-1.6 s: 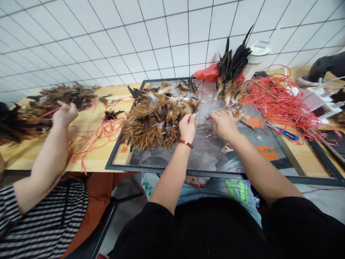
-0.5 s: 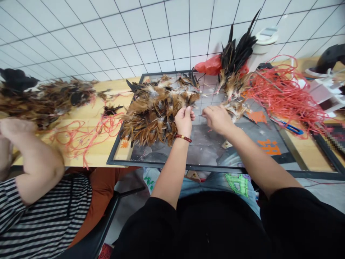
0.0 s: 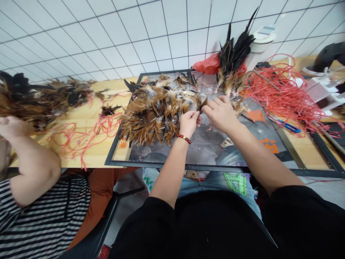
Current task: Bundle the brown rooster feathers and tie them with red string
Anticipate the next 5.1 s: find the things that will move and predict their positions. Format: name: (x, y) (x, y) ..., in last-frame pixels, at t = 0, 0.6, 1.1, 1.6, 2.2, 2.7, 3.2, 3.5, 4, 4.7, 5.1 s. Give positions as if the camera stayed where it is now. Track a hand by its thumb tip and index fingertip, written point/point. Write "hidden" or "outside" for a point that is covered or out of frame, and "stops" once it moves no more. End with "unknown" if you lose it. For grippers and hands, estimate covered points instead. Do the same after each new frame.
small bunch of brown feathers: (198, 112) (201, 109) (202, 110) (209, 119) (208, 112) (198, 114) (202, 115) (206, 121) (209, 125) (195, 113) (203, 120)
loose tuft of brown and white feathers: (237, 106) (237, 106) (237, 106) (237, 106) (237, 106) (237, 106) (237, 106) (237, 106) (237, 106) (237, 106) (229, 106)
left hand: (199, 112)/(200, 117) (200, 112)/(202, 115) (204, 111)/(205, 115) (215, 119)/(209, 125) (211, 109)/(212, 111) (199, 106)/(201, 110) (206, 109)/(206, 116) (212, 114)/(211, 121) (216, 117)/(215, 122) (197, 107)/(198, 113) (204, 111)/(205, 115)
right hand: (203, 110)/(202, 113) (204, 114)/(208, 114) (202, 110)/(206, 111) (210, 125)/(212, 123) (210, 107)/(212, 108) (211, 106)/(208, 111) (216, 102)/(218, 107) (210, 114)/(207, 114) (207, 113)/(212, 116) (218, 117)/(215, 118) (225, 101)/(226, 102)

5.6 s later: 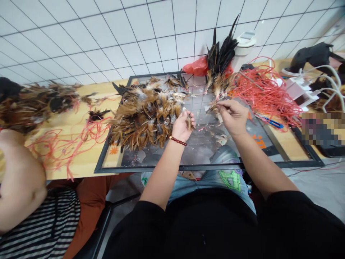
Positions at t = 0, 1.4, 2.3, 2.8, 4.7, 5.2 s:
small bunch of brown feathers: (188, 118) (198, 116) (197, 107) (197, 109) (202, 107) (205, 106)
left hand: (188, 111)/(189, 113) (201, 106)/(202, 110) (198, 98)/(199, 102) (197, 100)/(197, 101) (204, 104)/(205, 107) (207, 105)/(207, 111)
right hand: (217, 109)/(211, 108) (197, 113)/(203, 117) (204, 88)/(206, 92) (199, 107)/(196, 107) (209, 107)/(206, 105) (210, 104)/(206, 97)

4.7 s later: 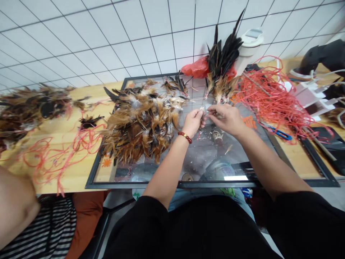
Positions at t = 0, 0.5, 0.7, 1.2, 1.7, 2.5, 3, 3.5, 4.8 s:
small bunch of brown feathers: (202, 115) (205, 114) (202, 114) (188, 109) (186, 109) (178, 104) (179, 104) (181, 106) (192, 110)
loose tuft of brown and white feathers: (223, 116) (223, 116) (223, 116) (219, 110) (221, 110) (221, 110) (221, 110) (221, 110) (208, 113)
left hand: (203, 111)/(205, 116) (207, 113)/(207, 120) (203, 111)/(204, 117) (189, 102)/(190, 109) (184, 100)/(189, 107) (177, 95)/(185, 102) (178, 96)/(185, 103) (179, 97)/(186, 102) (194, 107)/(197, 112)
right hand: (209, 116)/(205, 113) (210, 113)/(206, 104) (226, 103)/(222, 97) (219, 114)/(212, 115) (227, 143)/(223, 142) (237, 159)/(259, 145) (208, 164)/(221, 145) (298, 210)/(306, 205) (210, 113)/(210, 114)

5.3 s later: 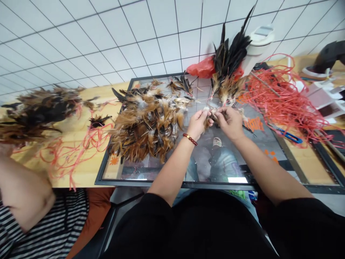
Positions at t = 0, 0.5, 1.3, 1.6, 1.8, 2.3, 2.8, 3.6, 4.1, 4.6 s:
small bunch of brown feathers: (206, 117) (208, 116) (192, 110) (205, 113) (202, 114) (216, 119) (216, 124) (191, 112) (213, 115) (215, 115)
loose tuft of brown and white feathers: (217, 114) (217, 115) (213, 114) (215, 114) (213, 115) (210, 112) (210, 112) (210, 112) (219, 110) (225, 114)
left hand: (210, 109)/(210, 115) (211, 110)/(212, 116) (193, 103)/(198, 108) (206, 105)/(208, 110) (201, 105)/(204, 110) (223, 113)/(216, 123) (226, 119)/(221, 125) (187, 105)/(190, 109) (214, 116)/(217, 120) (219, 113)/(218, 118)
right hand: (216, 113)/(216, 114) (220, 110)/(218, 109) (227, 111)/(227, 111) (218, 111)/(220, 116) (216, 112)/(218, 116) (217, 117)/(214, 114) (217, 115)/(220, 118) (218, 125)/(222, 128) (222, 116)/(220, 113) (223, 113)/(223, 114)

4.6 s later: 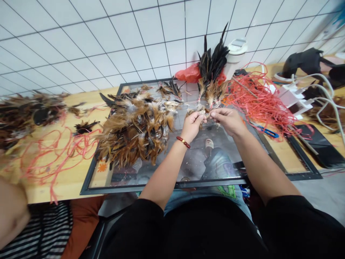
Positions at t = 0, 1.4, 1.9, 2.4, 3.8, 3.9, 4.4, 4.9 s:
small bunch of brown feathers: (203, 116) (205, 124) (204, 120) (182, 115) (200, 116) (200, 117) (204, 116) (176, 111)
loose tuft of brown and white feathers: (209, 114) (195, 113) (195, 113) (201, 113) (206, 117) (207, 115) (209, 115) (203, 115)
left hand: (206, 114)/(205, 119) (214, 119)/(210, 126) (206, 112)/(204, 119) (178, 109)/(181, 112) (202, 114)/(202, 120) (204, 116)/(203, 121) (206, 117)/(204, 122) (175, 105)/(179, 110)

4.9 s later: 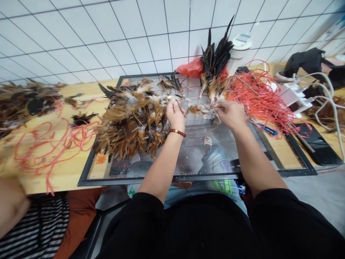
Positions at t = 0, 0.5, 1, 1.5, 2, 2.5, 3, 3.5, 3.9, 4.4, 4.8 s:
small bunch of brown feathers: (178, 105) (195, 110) (207, 116) (206, 115) (207, 118) (209, 119) (207, 117) (207, 117) (208, 120) (208, 120) (205, 121)
loose tuft of brown and white feathers: (204, 111) (211, 112) (194, 109) stops
left hand: (177, 99)/(180, 104) (196, 105)/(198, 111) (210, 109)/(209, 116) (207, 109)/(208, 113) (211, 111)/(209, 118) (215, 112)/(212, 118) (210, 112)/(210, 116) (209, 111)/(208, 115) (217, 113)/(213, 119) (215, 113)/(211, 120) (207, 113)/(208, 118)
right hand: (216, 110)/(216, 111) (214, 108)/(218, 111) (210, 108)/(211, 109) (206, 107)/(207, 110) (210, 110)/(205, 111) (208, 111)/(210, 112) (211, 105)/(212, 109) (211, 104)/(214, 107) (211, 111)/(210, 114) (206, 110)/(210, 114) (212, 106)/(215, 108)

